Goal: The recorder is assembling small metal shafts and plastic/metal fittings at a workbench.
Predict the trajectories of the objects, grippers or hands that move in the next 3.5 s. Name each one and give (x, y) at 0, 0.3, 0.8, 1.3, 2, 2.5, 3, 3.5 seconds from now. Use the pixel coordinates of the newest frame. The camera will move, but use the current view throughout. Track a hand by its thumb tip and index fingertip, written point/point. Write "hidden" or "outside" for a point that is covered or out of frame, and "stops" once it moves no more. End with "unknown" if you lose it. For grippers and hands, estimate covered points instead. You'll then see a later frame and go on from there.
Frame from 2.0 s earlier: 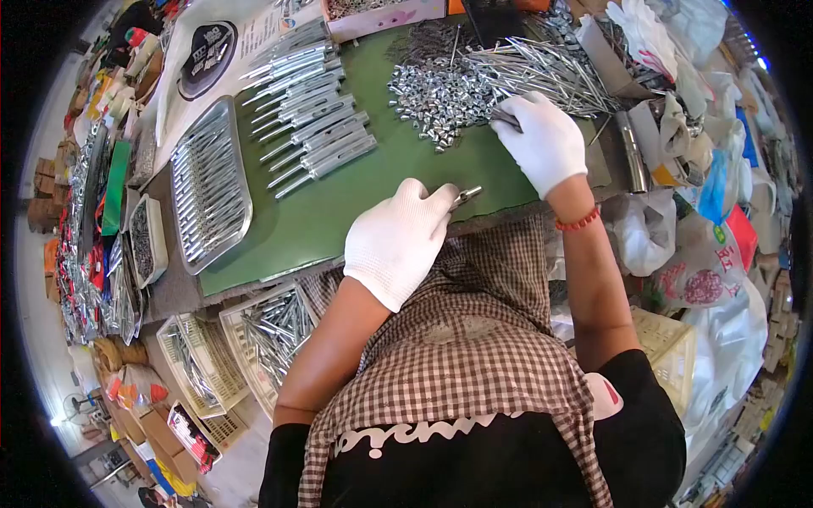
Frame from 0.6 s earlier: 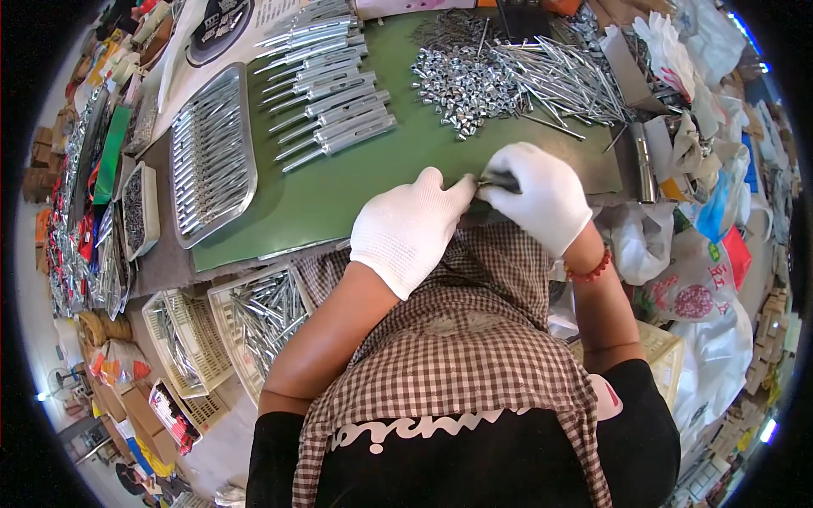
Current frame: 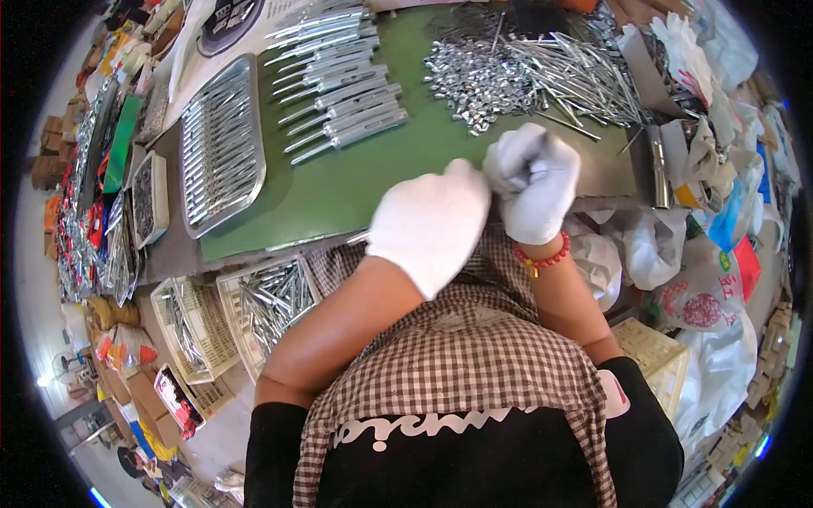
silver tube and shaft assembly: (450, 194) (432, 199) hidden hidden hidden hidden hidden hidden
silver tube and shaft assembly: (361, 131) (361, 131) (361, 131) (385, 132) (449, 186) (458, 185) stops
small dark metal hand tool: (533, 163) (552, 146) (532, 145) (527, 176) (495, 171) (513, 157) (493, 51) (492, 63)
left hand: (465, 202)/(460, 197) (429, 214)/(418, 201) (298, 283)/(289, 266) (382, 138)/(378, 125) (433, 199)/(444, 169) (431, 198)/(448, 178) stops
right hand: (553, 131)/(511, 172) (579, 118)/(544, 153) (541, 117)/(513, 148) (517, 162)/(490, 149) (478, 174)/(483, 180) (503, 144)/(510, 154) (496, 58)/(498, 49) (500, 69)/(494, 60)

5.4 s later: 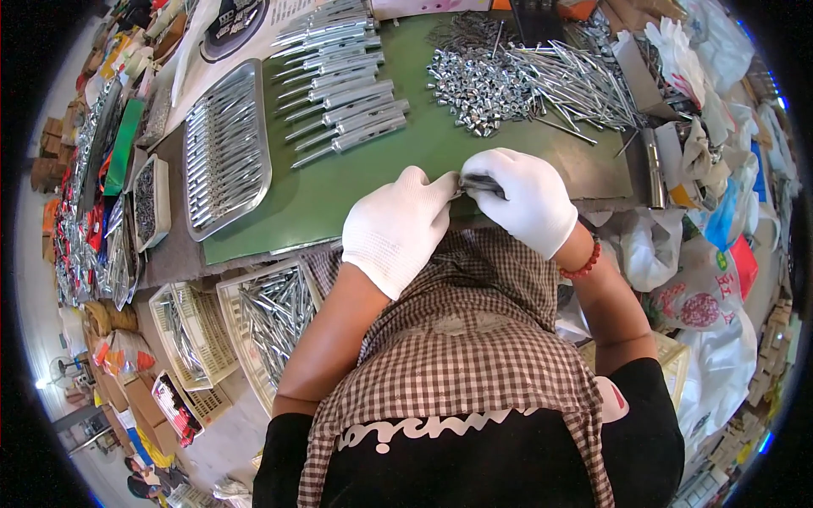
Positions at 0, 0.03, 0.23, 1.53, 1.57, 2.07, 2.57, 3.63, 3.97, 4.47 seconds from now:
silver tube and shaft assembly: (362, 135) (362, 135) (362, 135) (362, 135) (362, 135) (362, 135) (427, 163) (467, 188) stops
small dark metal hand tool: (483, 185) (483, 185) (475, 183) (523, 139) (522, 139) (491, 130) (498, 153) (515, 128) (507, 153) (500, 138)
left hand: (439, 204)/(447, 185) (439, 204)/(446, 186) (440, 206)/(443, 193) (314, 294)/(304, 292) (308, 310)/(299, 309) (367, 159)/(357, 141) (411, 184)/(415, 160) (439, 203)/(448, 188) stops
right hand: (479, 187)/(471, 173) (479, 188)/(470, 173) (475, 186)/(467, 172) (542, 111)/(506, 148) (541, 111)/(505, 148) (485, 129)/(465, 138) (491, 152)/(467, 145) (509, 132)/(512, 124) (497, 158)/(500, 147) (492, 145)/(491, 134)

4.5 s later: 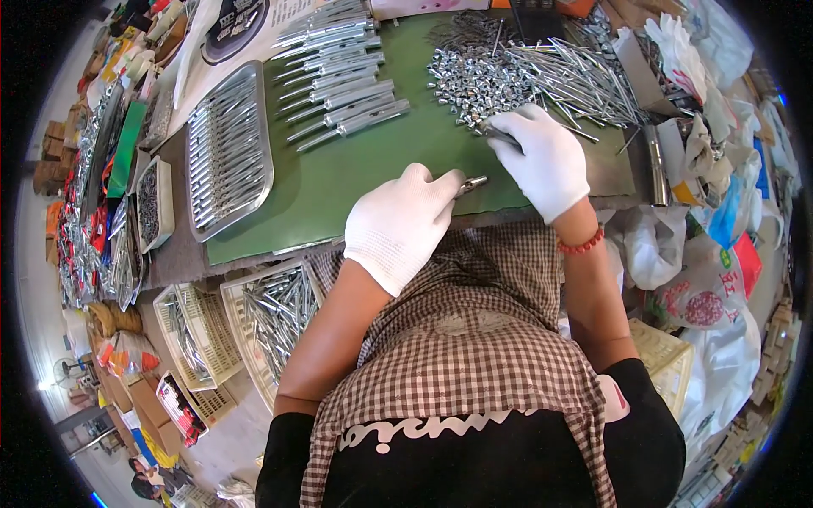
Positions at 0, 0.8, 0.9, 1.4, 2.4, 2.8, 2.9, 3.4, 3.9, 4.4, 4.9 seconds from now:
silver tube and shaft assembly: (465, 185) (463, 186) (461, 188) (465, 184) (404, 212) hidden hidden hidden hidden hidden hidden
silver tube and shaft assembly: (366, 119) (366, 119) (366, 119) (366, 119) (366, 119) (366, 119) (366, 119) (391, 132) (448, 186) (457, 183) (460, 181)
small dark metal hand tool: (500, 136) (497, 180) (486, 185) (487, 180) (528, 135) (514, 138) (506, 142) (514, 153) (490, 156) (505, 139) (491, 61)
left hand: (443, 201)/(450, 185) (442, 201)/(449, 183) (442, 202)/(448, 183) (448, 202)/(452, 184) (397, 225)/(386, 217) (296, 313)/(290, 306) (305, 265)/(301, 251) (387, 144)/(382, 129) (437, 202)/(442, 171) (433, 197)/(449, 176) (435, 196)/(447, 179)
right hand: (492, 143)/(492, 132) (485, 181)/(485, 170) (482, 187)/(480, 176) (481, 184)/(487, 172) (544, 108)/(510, 145) (525, 110)/(494, 141) (504, 115)/(479, 139) (500, 152)/(476, 147) (479, 162)/(469, 171) (494, 141)/(497, 137) (485, 73)/(491, 63)

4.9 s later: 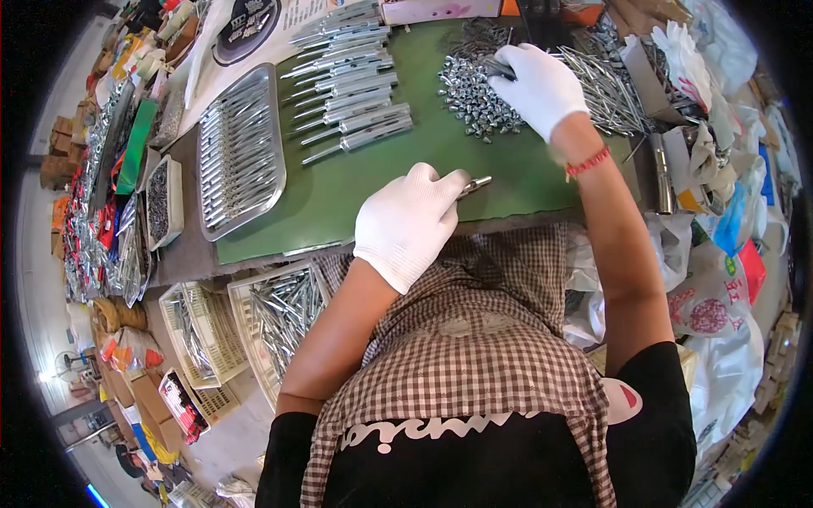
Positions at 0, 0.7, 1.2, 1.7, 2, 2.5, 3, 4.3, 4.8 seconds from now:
silver tube and shaft assembly: (469, 188) (473, 197) (472, 197) (466, 197) (465, 200) (471, 194) (470, 193) (399, 233) hidden
small dark metal hand tool: (500, 70) (537, 129) (512, 163) (483, 188) (476, 191) (497, 195) (496, 190) (529, 155) (532, 139)
left hand: (444, 202)/(456, 185) (444, 210)/(458, 193) (445, 211)/(457, 196) (447, 214)/(451, 204) (448, 215)/(451, 207) (457, 211)/(459, 192) (455, 211)/(457, 192) (471, 196)/(464, 198) (289, 341)/(285, 341)
right hand: (494, 82)/(501, 72) (524, 136)/(528, 126) (510, 169)/(506, 158) (485, 194)/(475, 178) (483, 197)/(474, 180) (484, 200)/(488, 179) (485, 192)/(484, 175) (553, 117)/(521, 134) (548, 104)/(514, 129)

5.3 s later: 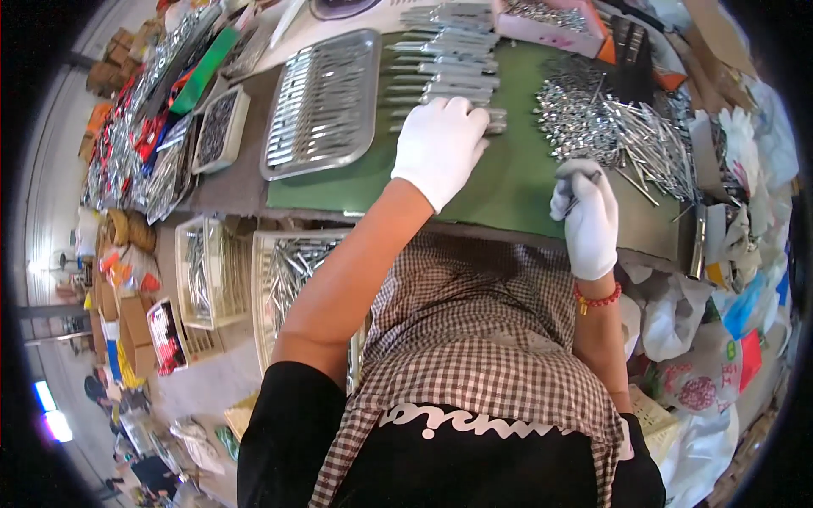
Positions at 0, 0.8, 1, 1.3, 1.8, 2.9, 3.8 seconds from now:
silver tube and shaft assembly: (490, 128) (537, 202) stops
small dark metal hand tool: (572, 190) (578, 194) (584, 196) (578, 205) (587, 157) (573, 200) (563, 212)
left hand: (480, 140)/(475, 124) (526, 219)/(530, 191) (522, 225)/(532, 197) (521, 217)/(532, 196) (522, 216)/(530, 206) stops
right hand: (577, 175)/(563, 174) (569, 192)/(549, 202) (575, 192)/(555, 206) (564, 206)/(558, 206) (583, 164)/(586, 154) (560, 197)/(564, 187) (559, 213)/(554, 200)

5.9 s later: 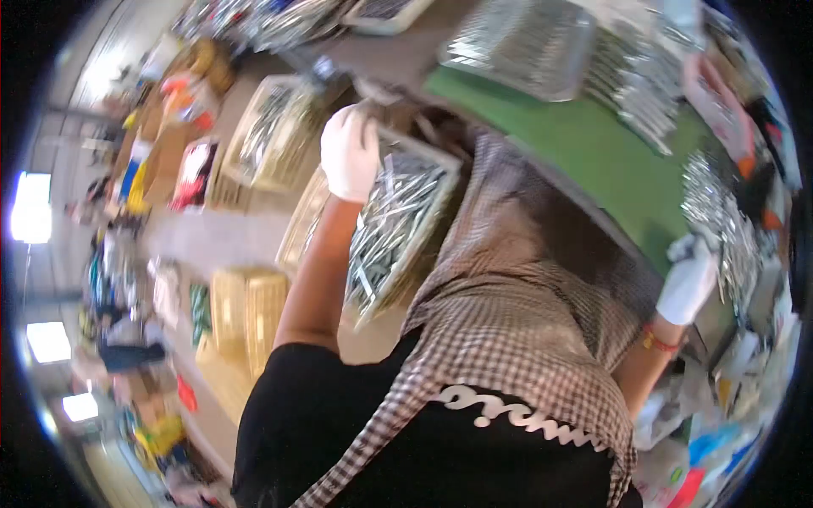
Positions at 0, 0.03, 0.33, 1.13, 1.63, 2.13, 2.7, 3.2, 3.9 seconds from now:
small dark metal hand tool: hidden hidden (683, 243) (692, 240) (686, 240) (677, 260) (672, 272) (680, 268) (641, 221)
bunch of silver tube and shaft assemblies: (635, 86) (635, 86) (635, 86) (635, 86) (635, 86) (635, 86) (613, 90) (606, 114) (619, 125)
left hand: (366, 132)/(364, 117) (394, 115)/(398, 100) (505, 184)/(513, 177) (362, 268)/(347, 267) (386, 178)/(384, 169) (669, 69)/(651, 52) (652, 39)/(639, 40) (651, 43)/(632, 39) (674, 87)/(667, 70)
right hand: (698, 234)/(690, 222) (696, 235)/(688, 223) (692, 232)/(683, 222) (702, 220)/(692, 206) (697, 227)/(689, 213) (685, 249)/(674, 239) (670, 263)/(662, 249) (674, 258)/(667, 244) (633, 215)/(645, 205)

